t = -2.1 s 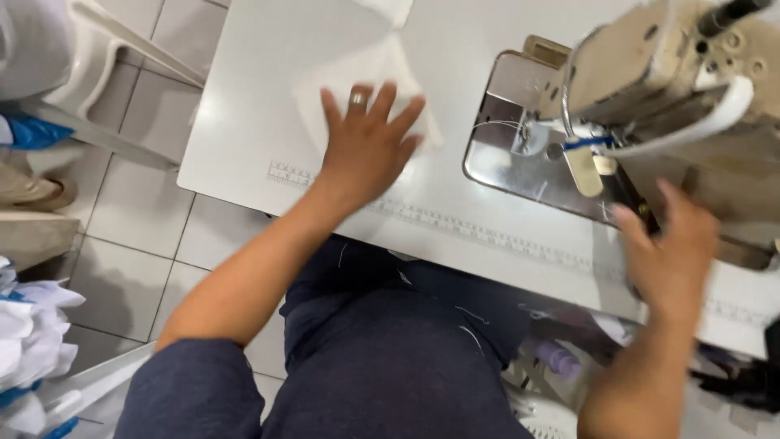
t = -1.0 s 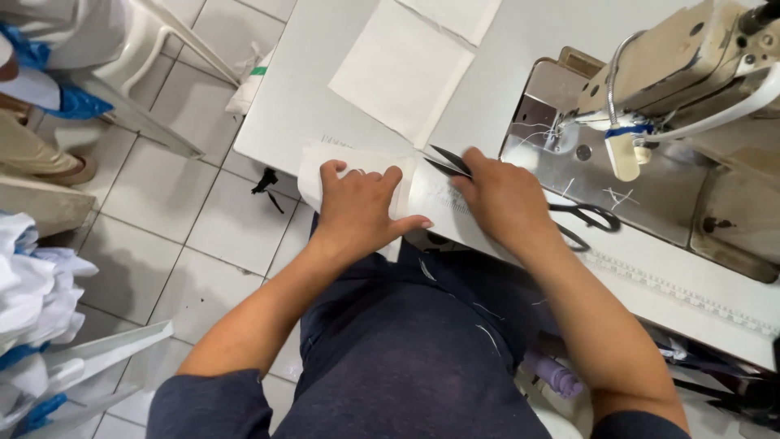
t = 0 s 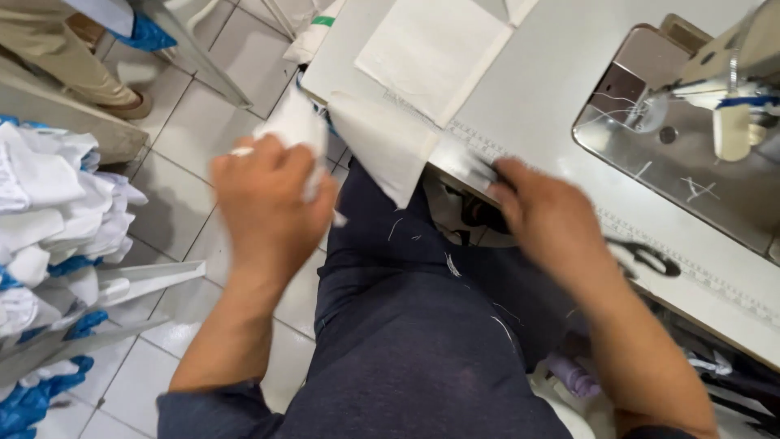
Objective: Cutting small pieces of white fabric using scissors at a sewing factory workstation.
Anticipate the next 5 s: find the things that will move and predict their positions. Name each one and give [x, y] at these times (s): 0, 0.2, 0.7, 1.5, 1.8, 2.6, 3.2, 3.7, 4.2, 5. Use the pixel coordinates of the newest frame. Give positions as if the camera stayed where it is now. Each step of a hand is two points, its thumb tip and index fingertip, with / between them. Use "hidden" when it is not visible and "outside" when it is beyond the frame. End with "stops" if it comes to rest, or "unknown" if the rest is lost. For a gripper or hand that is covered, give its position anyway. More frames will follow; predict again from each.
large black scissors: [579, 226] [587, 163] [572, 151] [377, 255] [415, 252] [544, 224] [409, 259] [398, 255] [480, 195] [322, 277]
white fabric square: [292, 132] [370, 124] [328, 136] hidden hidden hidden hidden hidden hidden hidden
white fabric square: [388, 144] [387, 98] [349, 99] [284, 238] [261, 220] [523, 82] [523, 82] [523, 82] hidden hidden
white fabric square: [433, 55] [433, 55] [433, 55] [322, 141] [347, 127] [364, 112] [289, 206] [253, 236] [560, 92] [560, 92]
white fabric square: [518, 10] [518, 10] [518, 10] [414, 48] [435, 28] [435, 28] [308, 104] [322, 135] [342, 113] [242, 310]
white fabric square: hidden hidden hidden outside outside outside [403, 22] [411, 26] [411, 26] [285, 180]
white fabric square: hidden hidden hidden hidden hidden hidden hidden outside outside [342, 53]
left hand: [329, 182]/[314, 179] [412, 168]/[407, 152] [372, 155]/[382, 141] [277, 267]/[280, 273] [246, 242]/[247, 235] [425, 168]/[417, 124] [242, 224]/[250, 232] [189, 233]/[197, 229] [403, 159]/[375, 122] [244, 296]/[232, 309]
right hand: [489, 192]/[496, 175] [533, 128]/[531, 110] [628, 216]/[621, 187] [411, 304]/[422, 295] [454, 308]/[465, 297] [601, 275]/[553, 293] [450, 307]/[452, 307] [438, 307]/[449, 302] [508, 223]/[507, 242] [370, 318]/[397, 298]

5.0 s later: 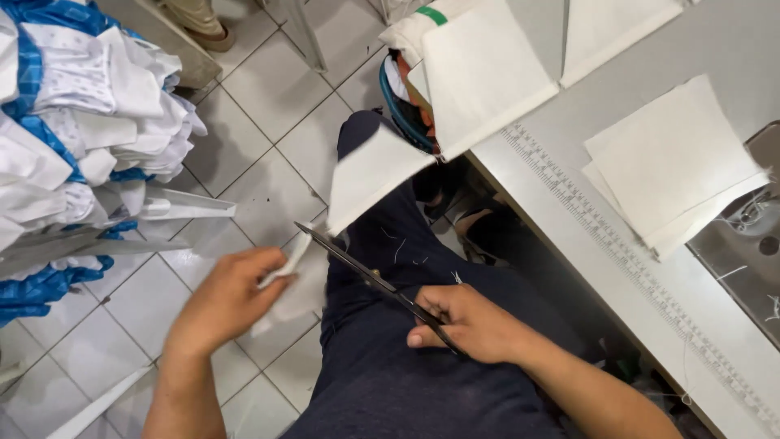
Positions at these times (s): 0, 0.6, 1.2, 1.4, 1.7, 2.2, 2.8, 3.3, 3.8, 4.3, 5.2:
large black scissors: [375, 278] [534, 260] [504, 251] [512, 246] [501, 239] [629, 251] [566, 281] [351, 275] [630, 333] [689, 395] [467, 238]
white fabric square: [372, 173] [431, 169] [445, 159] [450, 161] [435, 165] [443, 136] [451, 105] [259, 288] hidden hidden hidden
white fabric square: [487, 73] [494, 80] [494, 80] [494, 80] [494, 80] [458, 48] [427, 21] [283, 252] [459, 66] [652, 156] [652, 156]
white fabric square: hidden hidden hidden hidden hidden hidden hidden [433, 100] [478, 90] [529, 79] [421, 219]
white fabric square: hidden hidden hidden hidden hidden hidden hidden [562, 80] [656, 65] stops
left hand: [296, 272]/[282, 280] [418, 167]/[417, 145] [467, 188]/[449, 161] [454, 179]/[454, 170] [422, 194]/[428, 190] unknown
right hand: [412, 336]/[443, 326] [537, 333]/[544, 331] [501, 308]/[522, 312] [499, 309]/[532, 315] [496, 299]/[525, 302] [644, 336]/[627, 327] [587, 360]/[562, 348] [390, 342]/[407, 325] outside/[607, 394] outside [482, 304]/[496, 298]

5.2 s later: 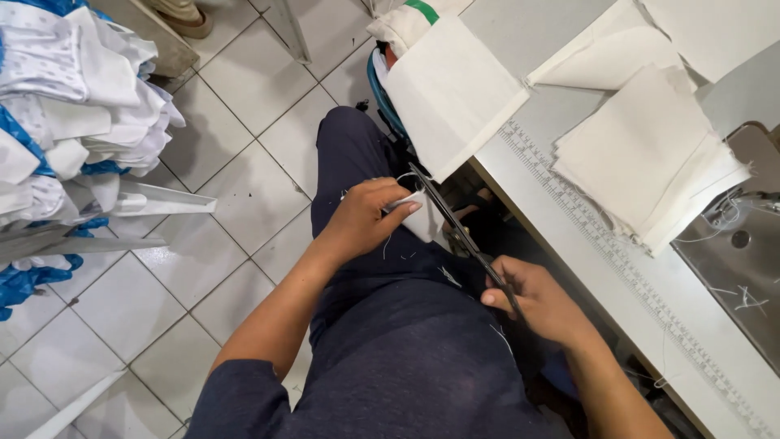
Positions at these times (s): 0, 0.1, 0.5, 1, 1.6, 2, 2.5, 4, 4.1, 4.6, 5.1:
large black scissors: [464, 235] [475, 245] [594, 284] [608, 292] [597, 265] [558, 260] [393, 238] [461, 242] [430, 259] [411, 242] [523, 234]
white fabric square: [420, 217] [410, 223] [417, 118] outside hidden hidden hidden hidden hidden hidden hidden
white fabric square: [453, 95] [453, 95] [460, 67] [485, 124] [452, 48] [327, 168] [295, 245] hidden hidden hidden hidden
white fabric square: [603, 55] [603, 55] [603, 55] [603, 55] [590, 45] [457, 94] [376, 135] [368, 221] [327, 241] [344, 248] [391, 206]
white fabric square: [719, 30] [719, 30] [719, 30] [719, 30] [719, 30] [585, 50] [503, 108] [468, 160] [427, 162] [388, 142] [412, 132]
white fabric square: hidden hidden hidden hidden hidden outside [608, 20] [565, 61] [525, 74] [501, 107] [501, 107]
left hand: [414, 206]/[410, 211] [398, 202]/[399, 201] [485, 111]/[493, 110] [444, 4]/[446, 19] [483, 79]/[485, 77] [348, 128]/[332, 142] [304, 214]/[314, 223] [360, 196]/[363, 199] [317, 222]/[329, 216] [319, 227]/[327, 231] [375, 192]/[388, 180]
right hand: [481, 301]/[493, 295] [499, 314]/[511, 308] [644, 380]/[602, 360] [654, 379]/[603, 352] [632, 340]/[591, 324] [559, 302]/[555, 302] [426, 308]/[435, 298] [502, 311]/[498, 310] [481, 321]/[484, 320] [450, 310]/[459, 302] [550, 298]/[546, 301]

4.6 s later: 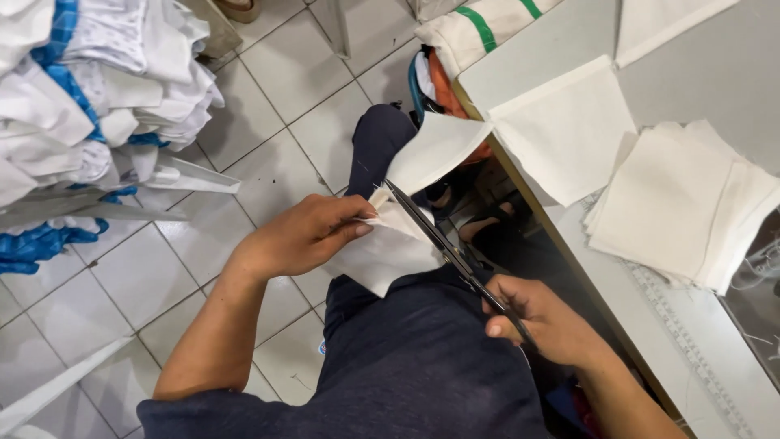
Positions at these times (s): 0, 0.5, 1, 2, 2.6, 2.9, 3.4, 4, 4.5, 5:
large black scissors: [451, 252] [567, 258] [539, 231] [590, 266] [457, 273] [456, 275] [559, 293] [573, 286] [425, 274] [586, 310]
white fabric square: [384, 250] [434, 211] hidden hidden hidden hidden hidden hidden hidden hidden
white fabric square: [436, 149] [461, 139] [460, 191] hidden hidden hidden hidden hidden hidden hidden
white fabric square: [563, 128] [563, 128] [551, 153] [503, 193] [370, 248] [390, 242] [452, 245] hidden hidden hidden
white fabric square: [668, 22] [668, 22] [655, 22] [578, 81] [438, 144] [458, 195] [492, 157] [495, 197] [362, 275] [481, 236]
white fabric square: hidden hidden outside [715, 33] [564, 70] [572, 78] [572, 78] [572, 78] [446, 204] [494, 176]
white fabric square: hidden hidden hidden hidden [687, 33] [701, 43] [701, 43] [701, 43] [546, 99] [573, 96]
left hand: [366, 227]/[371, 232] [421, 198]/[434, 187] [450, 195]/[464, 186] [488, 192]/[499, 187] [352, 254]/[365, 249] [360, 256]/[374, 250] [446, 208]/[452, 201] [485, 189]/[491, 181] [346, 274]/[359, 262] [483, 206]/[494, 196]
right hand: [487, 326]/[492, 318] [592, 327]/[582, 329] [563, 299]/[563, 304] [625, 347]/[610, 345] [516, 344]/[508, 334] [501, 343]/[501, 335] [611, 382]/[580, 367] [601, 364]/[580, 352] [471, 347]/[469, 335] [628, 405]/[591, 383]

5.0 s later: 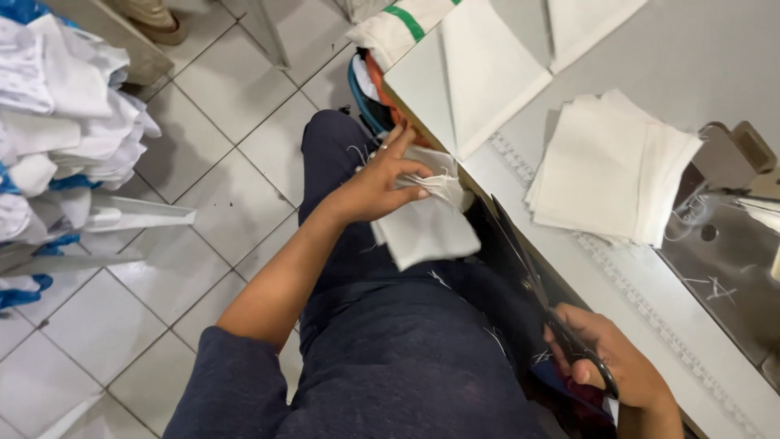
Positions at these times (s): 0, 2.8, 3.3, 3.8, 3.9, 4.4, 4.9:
large black scissors: [534, 280] [734, 391] [729, 400] [604, 252] [602, 257] [337, 269] [445, 270]
white fabric square: hidden [428, 189] [428, 189] [428, 189] [448, 206] [267, 266] [358, 244]
white fabric square: hidden hidden [483, 76] [483, 76] [483, 76] [300, 185] [374, 168]
white fabric square: hidden hidden [613, 27] [613, 27] [613, 27] [403, 83] [434, 81]
white fabric square: hidden hidden hidden hidden hidden [483, 30] [525, 26]
right hand: [579, 366]/[551, 350] outside/[682, 431] outside/[675, 402] [636, 312]/[583, 313] [625, 326]/[573, 324] [393, 338]/[392, 317] [490, 342]/[473, 329]

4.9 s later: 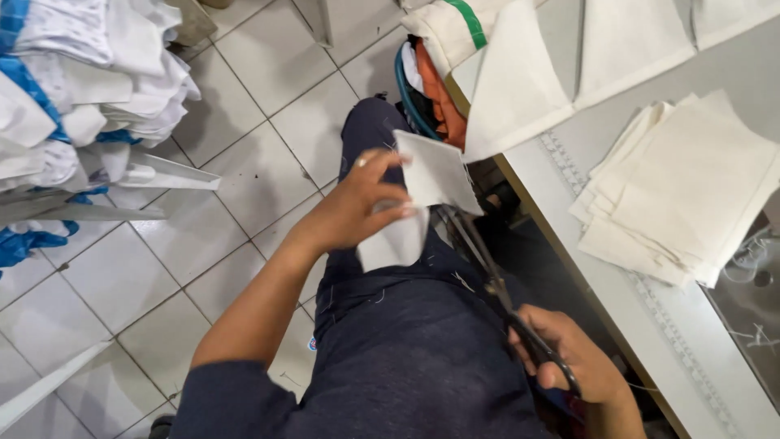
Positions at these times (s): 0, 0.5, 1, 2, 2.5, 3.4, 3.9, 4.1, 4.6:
large black scissors: [496, 287] [528, 293] [437, 257] [591, 299] [450, 273] [585, 312] [556, 301] [546, 297] [515, 271]
white fabric square: [435, 171] [451, 195] [377, 257] hidden hidden hidden hidden hidden hidden
white fabric square: [514, 88] [516, 103] [450, 142] [492, 171] [389, 260] hidden hidden hidden hidden
white fabric square: [631, 43] [641, 55] [566, 83] [472, 59] [457, 138] [463, 165] [439, 104] [432, 108] [452, 182]
white fabric square: [737, 18] [746, 35] [670, 51] [600, 50] [579, 87] [541, 79] [541, 79] [541, 79] [499, 79]
white fabric square: hidden hidden hidden [691, 30] [693, 49] [655, 51] [655, 51] [655, 51] [635, 46]
left hand: [411, 214]/[408, 213] [438, 197]/[441, 197] [378, 236]/[378, 218] [497, 134]/[510, 125] [365, 225]/[377, 224] [454, 215]/[471, 222] [452, 149]/[463, 149] [452, 138]/[463, 139] [428, 186]/[440, 183]
right hand: [546, 373]/[515, 351] [565, 369]/[539, 355] [472, 333]/[471, 318] [626, 392]/[575, 360] [497, 356]/[476, 329] [614, 408]/[580, 375] [584, 389]/[564, 364] [572, 383]/[556, 360] [541, 347]/[526, 336]

